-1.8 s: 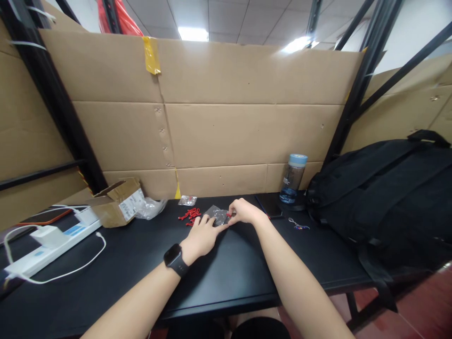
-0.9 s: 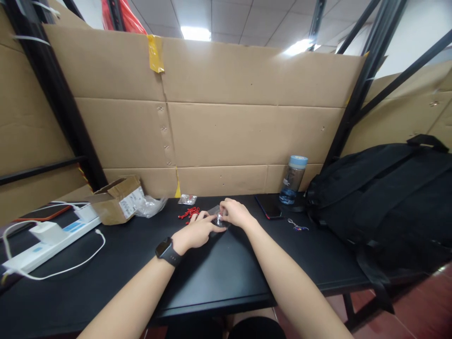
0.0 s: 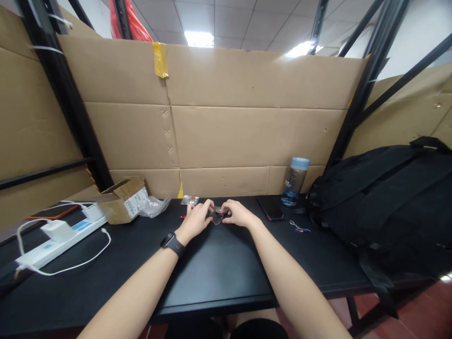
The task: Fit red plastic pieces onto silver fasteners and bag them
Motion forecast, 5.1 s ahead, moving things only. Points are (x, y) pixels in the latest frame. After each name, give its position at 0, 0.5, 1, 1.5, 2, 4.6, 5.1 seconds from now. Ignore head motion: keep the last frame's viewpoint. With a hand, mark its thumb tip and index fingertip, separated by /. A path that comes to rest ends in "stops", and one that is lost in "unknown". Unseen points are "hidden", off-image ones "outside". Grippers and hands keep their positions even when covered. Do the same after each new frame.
small clear plastic bag: (217, 216) (219, 210) (222, 216) (219, 214) (223, 216) (203, 199) (203, 199)
left hand: (210, 218)/(214, 209) (211, 208)/(211, 201) (212, 217)/(220, 207) (217, 219)/(219, 216) (220, 225)/(226, 220) (190, 225)/(190, 226) (196, 207)/(195, 208)
right hand: (226, 222)/(223, 214) (229, 211)/(229, 210) (233, 216)/(223, 213) (225, 214)/(221, 214) (223, 210)/(223, 209) unknown

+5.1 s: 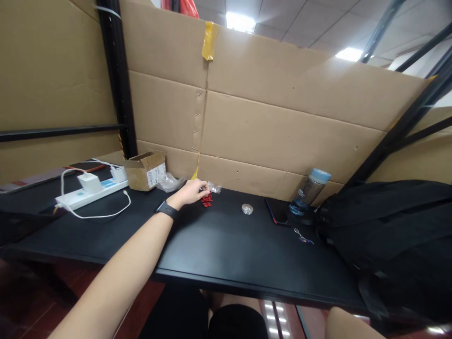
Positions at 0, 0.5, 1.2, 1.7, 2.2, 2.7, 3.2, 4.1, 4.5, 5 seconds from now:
round silver fastener: (247, 208) (247, 208) (247, 207) (250, 203) (240, 199) (233, 198) (232, 195) (232, 196) (233, 200) (234, 213)
red plastic piece: (209, 192) (216, 195) (227, 203) (229, 197) (230, 198) (232, 198) (231, 195) (232, 196) (233, 199) (235, 210)
left hand: (211, 192)/(209, 193) (216, 197)/(215, 199) (226, 202)/(224, 205) (226, 197)/(225, 202) (229, 198)/(228, 202) (230, 199)/(229, 201) (228, 198)/(228, 200) (228, 198)/(227, 200) (229, 199)/(229, 200) (230, 211)/(233, 210)

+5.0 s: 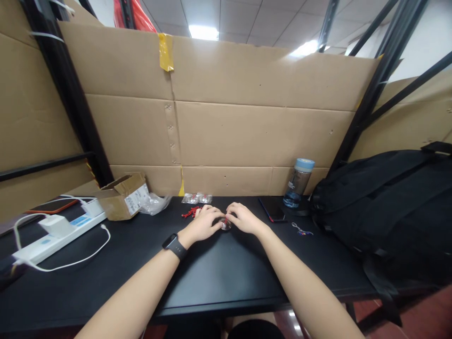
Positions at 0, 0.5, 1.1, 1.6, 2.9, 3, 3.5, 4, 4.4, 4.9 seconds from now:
round silver fastener: (225, 223) (225, 226) (225, 226) (225, 226) (225, 226) (225, 226) (225, 226) (225, 226) (225, 225) (243, 191)
red plastic piece: (225, 219) (225, 222) (225, 222) (225, 222) (225, 222) (225, 222) (226, 222) (226, 221) (226, 221) (245, 191)
round silver fastener: hidden (240, 213) (242, 210) (224, 207) (220, 205) (220, 206) (223, 217) (217, 221) (214, 215) (217, 212)
red plastic piece: hidden (197, 219) (206, 220) (219, 209) (218, 205) (218, 206) (222, 217) (216, 219) (213, 213) (215, 211)
left hand: (222, 221)/(225, 218) (195, 221)/(195, 219) (205, 217)/(204, 221) (217, 209)/(219, 211) (217, 208)/(218, 209) (218, 208)/(218, 209) (223, 219)/(223, 218) (217, 217)/(219, 221) (214, 211)/(217, 215) (215, 209)/(215, 212)
right hand: (227, 215)/(228, 219) (243, 218)/(240, 212) (243, 218)/(238, 210) (225, 215)/(223, 203) (222, 208)/(223, 209) (223, 208)/(223, 212) (224, 215)/(225, 220) (226, 226)/(224, 225) (227, 223)/(227, 225) (246, 188)/(245, 190)

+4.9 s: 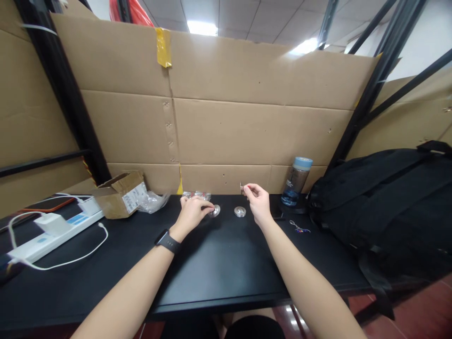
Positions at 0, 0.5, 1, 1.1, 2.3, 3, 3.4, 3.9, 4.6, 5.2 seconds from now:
round silver fastener: (242, 189) (224, 199) (220, 207) (222, 208) (226, 201) (226, 201) (230, 199) (239, 196) (239, 217) (235, 219)
red plastic piece: (244, 189) (226, 200) (222, 207) hidden hidden hidden hidden (243, 197) (241, 214) hidden
round silver fastener: (215, 210) (215, 202) (218, 207) (220, 208) (225, 201) (225, 201) (229, 199) (238, 196) (237, 218) (234, 220)
red plastic piece: (213, 209) (213, 202) (216, 206) (218, 208) (221, 201) (221, 201) (224, 199) (234, 196) (236, 216) (233, 219)
small clear plastic bag: hidden hidden hidden hidden (151, 197) (140, 191) (169, 178) (222, 212) stops
left hand: (213, 206)/(214, 210) (213, 202)/(212, 201) (217, 206)/(216, 205) (217, 207)/(217, 207) (150, 197)/(150, 195) (139, 198)/(139, 196) (165, 184)/(164, 184) (223, 222)/(223, 224) (224, 235)/(231, 228) (224, 239)/(233, 230)
right hand: (244, 186)/(243, 188) (226, 201)/(227, 202) (221, 204)/(223, 204) (222, 205)/(223, 199) (227, 204)/(226, 194) (227, 205)/(226, 197) (230, 203)/(229, 194) (238, 201)/(237, 191) (238, 228)/(239, 222) (234, 229)/(233, 223)

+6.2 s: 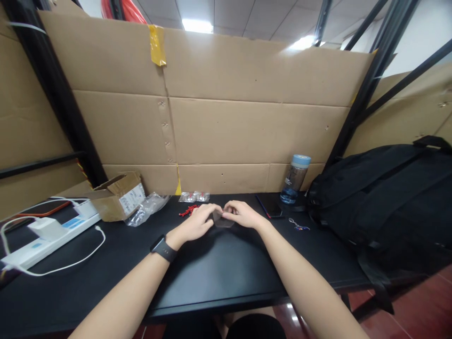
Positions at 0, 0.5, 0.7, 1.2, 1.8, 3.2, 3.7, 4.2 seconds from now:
round silver fastener: (226, 216) (223, 215) (222, 215) (223, 218) (221, 209) (215, 197) stops
round silver fastener: (224, 216) (222, 216) (221, 215) (221, 219) (219, 209) (213, 197) stops
small clear plastic bag: (222, 218) (223, 212) (222, 211) (222, 218) (220, 208) (215, 197) stops
round silver fastener: hidden hidden hidden hidden hidden (235, 203) (219, 206) (218, 209)
left hand: (212, 222)/(224, 217) (216, 214)/(216, 217) (214, 213)/(214, 208) (217, 217)/(216, 222) (212, 209)/(212, 208) (217, 214)/(218, 212) stops
right hand: (226, 215)/(226, 212) (230, 216)/(231, 216) (230, 215)/(229, 211) (229, 222)/(221, 216) (223, 212)/(222, 203) (235, 212)/(233, 201) (219, 219)/(220, 200) (216, 220)/(222, 206)

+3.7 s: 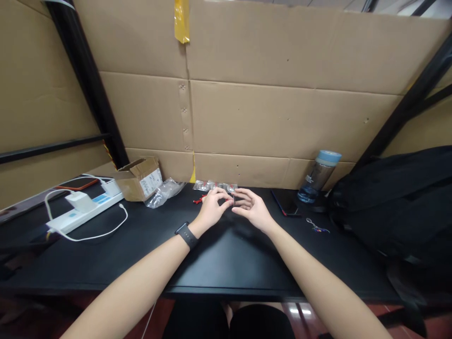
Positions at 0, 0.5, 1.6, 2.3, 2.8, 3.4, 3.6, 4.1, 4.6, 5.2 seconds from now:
round silver fastener: (234, 198) (233, 200) (232, 211) (230, 216) stops
red plastic piece: (232, 201) (231, 201) (235, 210) (229, 212) (229, 213) (229, 213) (229, 213) (229, 213) (229, 213) hidden
round silver fastener: hidden hidden hidden (251, 205) (254, 203) (253, 204) (252, 204) (244, 199) (233, 200) (234, 201)
red plastic piece: hidden hidden hidden hidden (211, 200) (211, 201) (211, 201) (229, 201) (231, 201) (232, 200)
left hand: (232, 201)/(233, 202) (230, 202)/(232, 204) (235, 213)/(238, 210) (230, 213)/(230, 214) (208, 203)/(210, 200) (211, 201)/(211, 201) (211, 202)/(210, 203) (228, 201)/(228, 202) (232, 201)/(233, 202) (232, 201)/(232, 202)
right hand: (234, 211)/(236, 192) (232, 211)/(238, 199) (238, 210)/(238, 212) (252, 208)/(247, 202) (255, 209)/(250, 203) (256, 211)/(251, 203) (256, 211)/(252, 202) (244, 207)/(243, 194) (234, 211)/(235, 195) (233, 211)/(235, 195)

